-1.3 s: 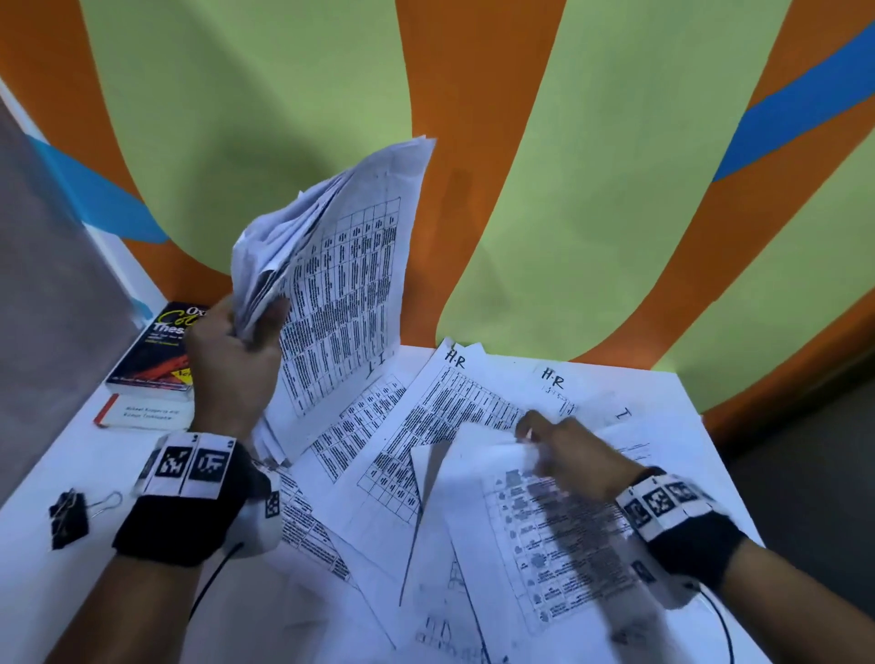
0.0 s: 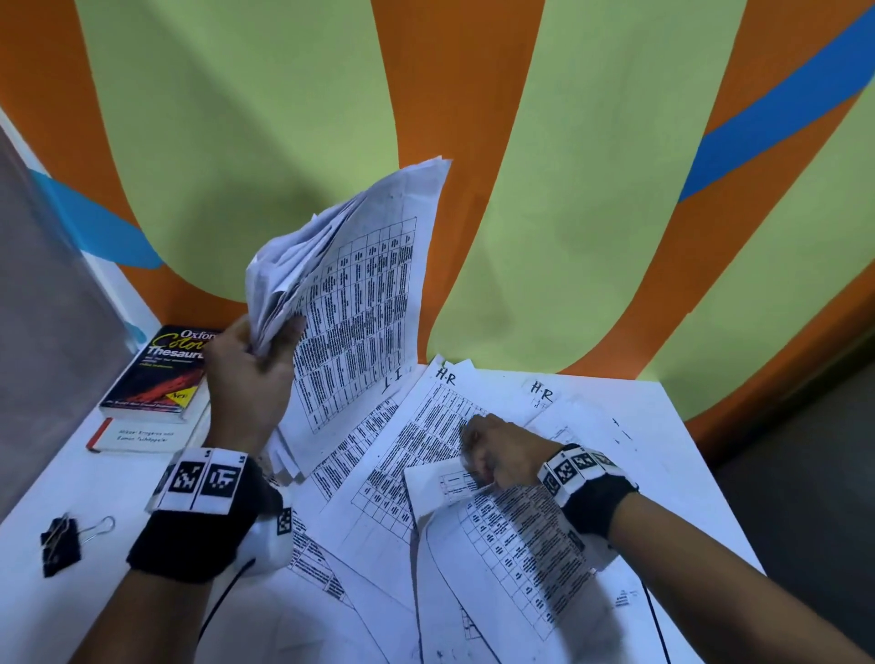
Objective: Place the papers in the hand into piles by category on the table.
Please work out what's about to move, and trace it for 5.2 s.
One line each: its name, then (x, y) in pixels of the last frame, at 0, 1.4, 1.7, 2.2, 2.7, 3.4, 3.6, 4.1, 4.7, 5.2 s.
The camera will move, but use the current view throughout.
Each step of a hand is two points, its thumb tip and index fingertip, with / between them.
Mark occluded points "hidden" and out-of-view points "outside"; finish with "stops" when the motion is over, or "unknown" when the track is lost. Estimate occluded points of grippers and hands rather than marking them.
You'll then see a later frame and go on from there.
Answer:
thick stack of printed papers: (349, 315) (324, 320) (329, 322) (368, 370) (391, 439) (413, 489) (404, 497) (435, 332) (465, 350) (466, 322)
printed sheet with icon list: hidden (438, 552) (499, 537) hidden hidden hidden hidden hidden hidden hidden
printed table sheet: (520, 561) (493, 574) (478, 501) (453, 380) (437, 438) (443, 482) (415, 493) hidden hidden hidden
left hand: (303, 316)/(293, 333) (277, 327)/(276, 328) (283, 331)/(280, 334) (347, 355)/(346, 365) (361, 458)/(356, 428) (350, 471)/(349, 446) (352, 452)/(355, 441) (375, 355)/(365, 333) (421, 325)/(374, 280) (427, 324)/(408, 325)
right hand: (502, 487)/(494, 484) (466, 487)/(446, 501) (532, 429)/(507, 437) (513, 300)/(510, 280) (499, 370)/(511, 387) (513, 444)/(527, 442) (483, 442)/(484, 432) (500, 343)/(541, 370) (545, 337)/(586, 273) (535, 312)/(540, 300)

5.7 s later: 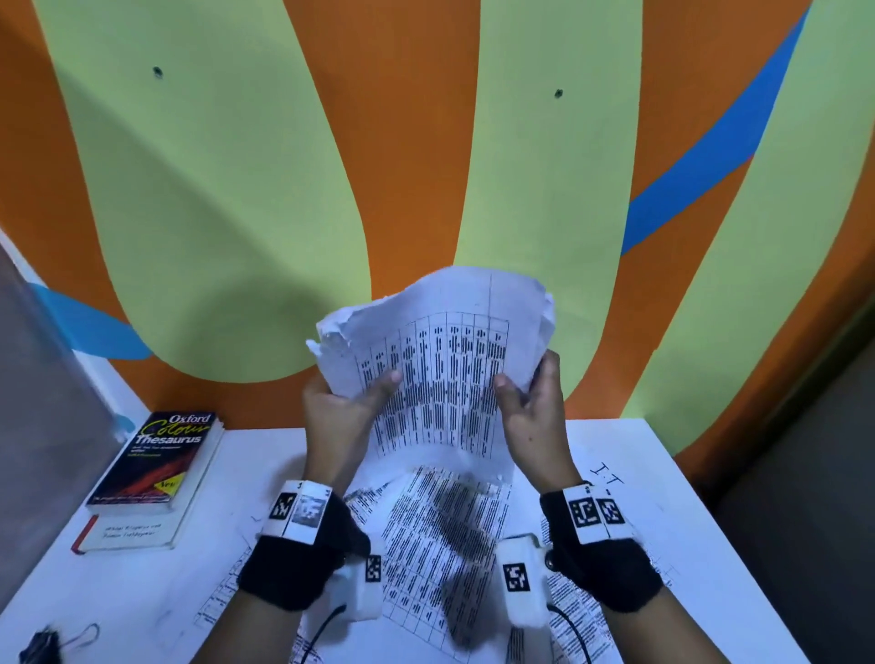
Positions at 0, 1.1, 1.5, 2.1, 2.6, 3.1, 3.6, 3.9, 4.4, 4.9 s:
thick stack of printed papers: (437, 381) (416, 400) (423, 415) (425, 450) (417, 425) (402, 380) (220, 329) (190, 355) (182, 373) (231, 367)
printed sheet marked HR: (435, 559) (435, 559) (435, 559) (435, 559) (435, 559) (435, 559) (435, 559) (435, 559) (435, 559) (414, 550)
left hand: (397, 375)/(377, 378) (333, 366)/(328, 346) (334, 427)/(319, 407) (332, 437)/(294, 409) (332, 399)/(332, 373) (349, 384)/(309, 343) (182, 347)/(169, 384) (155, 368)/(141, 391) (144, 384)/(126, 431) (196, 379)/(179, 425)
right hand: (499, 379)/(515, 352) (533, 407)/(543, 380) (526, 428)/(532, 415) (524, 445)/(540, 424) (508, 399)/(555, 331) (466, 354)/(470, 341) (414, 511)/(385, 487) (399, 512)/(369, 510) (477, 479)/(530, 465) (505, 505)/(546, 456)

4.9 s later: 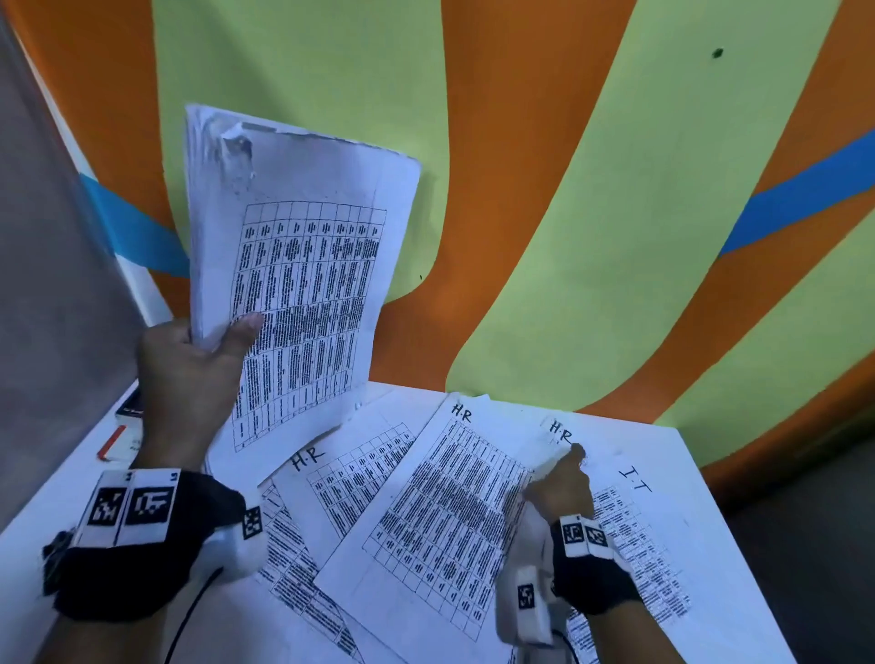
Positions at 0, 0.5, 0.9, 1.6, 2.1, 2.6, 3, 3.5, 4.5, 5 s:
thick stack of printed papers: (294, 304) (224, 299) (117, 310) (170, 305) (117, 302) (124, 341) (269, 392) (413, 430) (419, 430) (416, 412)
printed sheet marked HR: (440, 520) (478, 452) (390, 557) (424, 604) (380, 584) (412, 534) (417, 475) (414, 474) hidden hidden
printed sheet marked HR: (355, 479) (355, 479) (355, 479) (300, 568) (275, 537) (345, 409) (428, 257) (438, 281) hidden hidden
left hand: (258, 310)/(233, 356) (188, 311)/(174, 325) (68, 322)/(52, 357) (126, 317)/(112, 326) (64, 325)/(49, 327) (69, 356)/(62, 362) (282, 387)/(283, 372) (368, 403)/(359, 388) (385, 406)/(349, 355) (378, 389)/(362, 389)
right hand: (529, 490)/(578, 450) (545, 353)/(537, 345) (409, 464)/(437, 435) (473, 525)/(453, 516) (387, 483)/(384, 459) (442, 429)/(439, 411) (486, 359)/(484, 364) (499, 389)/(513, 363) (504, 359)/(515, 296) (485, 402)/(514, 355)

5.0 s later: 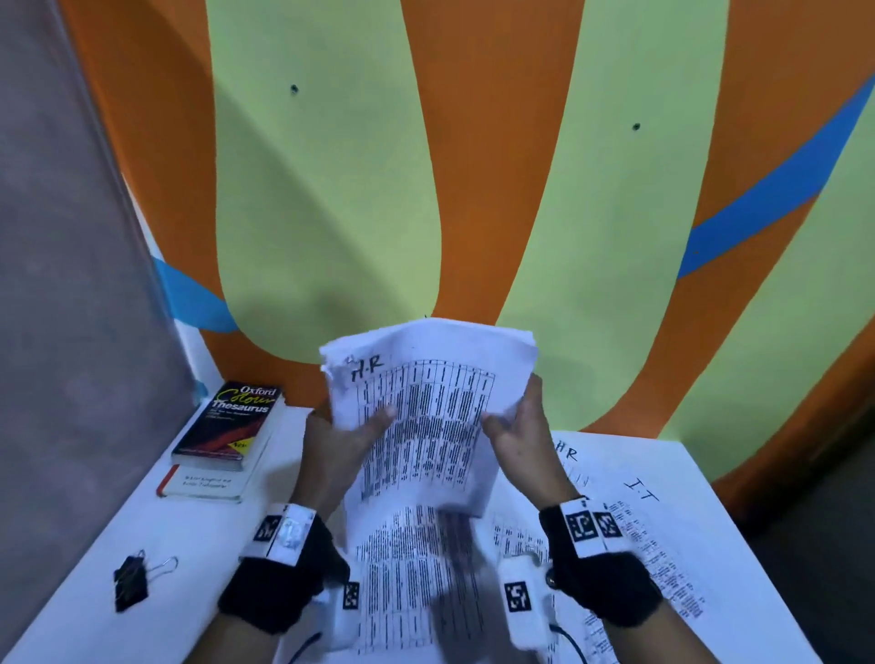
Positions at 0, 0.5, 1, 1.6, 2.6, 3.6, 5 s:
thick stack of printed papers: (427, 424) (298, 364) (308, 367) (307, 382) (431, 510) (477, 415) (384, 366)
printed table sheet: (417, 582) (417, 582) (487, 605) (518, 568) (465, 546) (521, 456) hidden
left hand: (394, 406)/(381, 407) (286, 379)/(269, 393) (291, 376)/(262, 370) (285, 395)/(260, 378) (419, 458)/(435, 457) (421, 406)/(409, 387) (357, 376)/(347, 382)
right hand: (485, 414)/(506, 372) (438, 532)/(487, 487) (555, 593)/(570, 611) (627, 533)/(631, 540) (525, 498)/(524, 500) (539, 438)/(571, 424) (472, 549)/(526, 513)

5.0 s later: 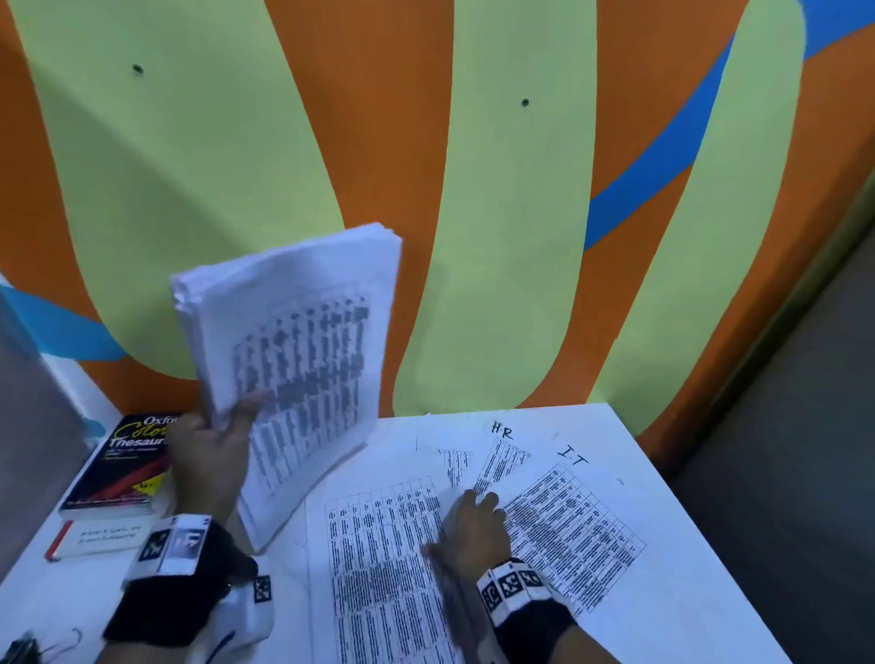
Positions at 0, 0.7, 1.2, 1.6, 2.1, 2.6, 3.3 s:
thick stack of printed papers: (294, 376) (322, 363) (348, 383) (336, 382) (339, 378) (367, 405) (405, 414)
printed sheet marked IT: (571, 537) (543, 529) (537, 521) (547, 512) (560, 500) (510, 402) (394, 413)
left hand: (263, 392)/(254, 400) (284, 385)/(278, 400) (309, 399)/(297, 394) (302, 401)/(289, 393) (300, 397)/(295, 405) (347, 420)/(342, 406) (374, 430)/(361, 437)
right hand: (418, 546)/(470, 498) (613, 533)/(633, 557) (602, 537)/(611, 544) unknown

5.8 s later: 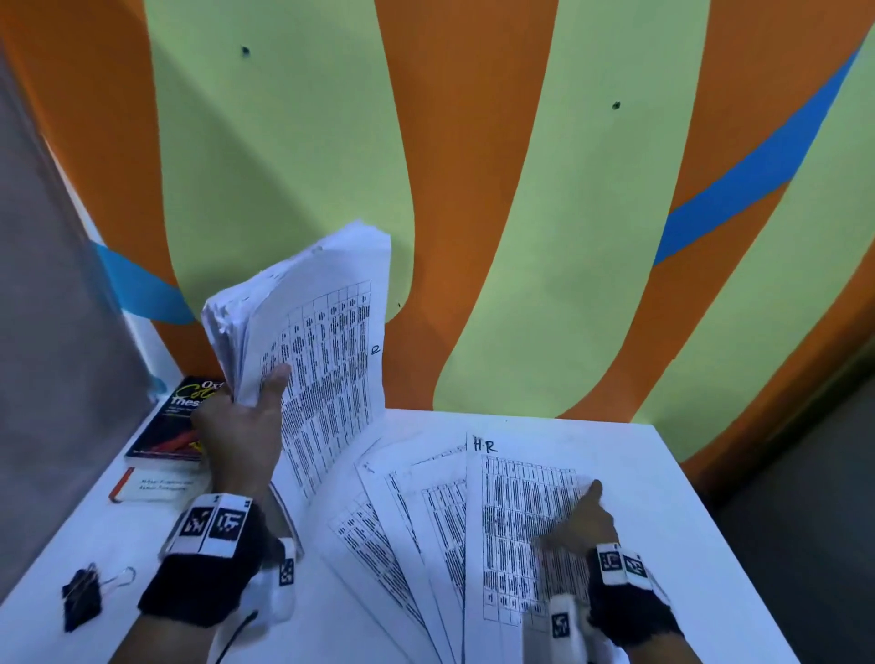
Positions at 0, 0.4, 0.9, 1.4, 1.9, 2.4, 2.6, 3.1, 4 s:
thick stack of printed papers: (312, 370) (283, 356) (285, 359) (247, 355) (243, 369) (225, 366) (224, 373) (230, 379) (399, 452)
printed sheet marked HR: (526, 534) (506, 554) (489, 578) (468, 528) (463, 552) (467, 517) (433, 566) (425, 576) (442, 471)
left hand: (288, 364)/(273, 367) (255, 353)/(235, 351) (252, 355)/(231, 352) (213, 351)/(193, 353) (205, 366)/(188, 367) (194, 367)/(171, 364) (188, 371)/(164, 365) (199, 375)/(180, 372) (369, 413)/(368, 411)
right hand: (539, 528)/(601, 490) (562, 512)/(585, 510) (543, 540)/(560, 516) (511, 488)/(527, 498) (517, 495)/(521, 462) (504, 455)/(509, 458) (467, 501)/(485, 489) (471, 504)/(484, 511) (498, 423)/(490, 416)

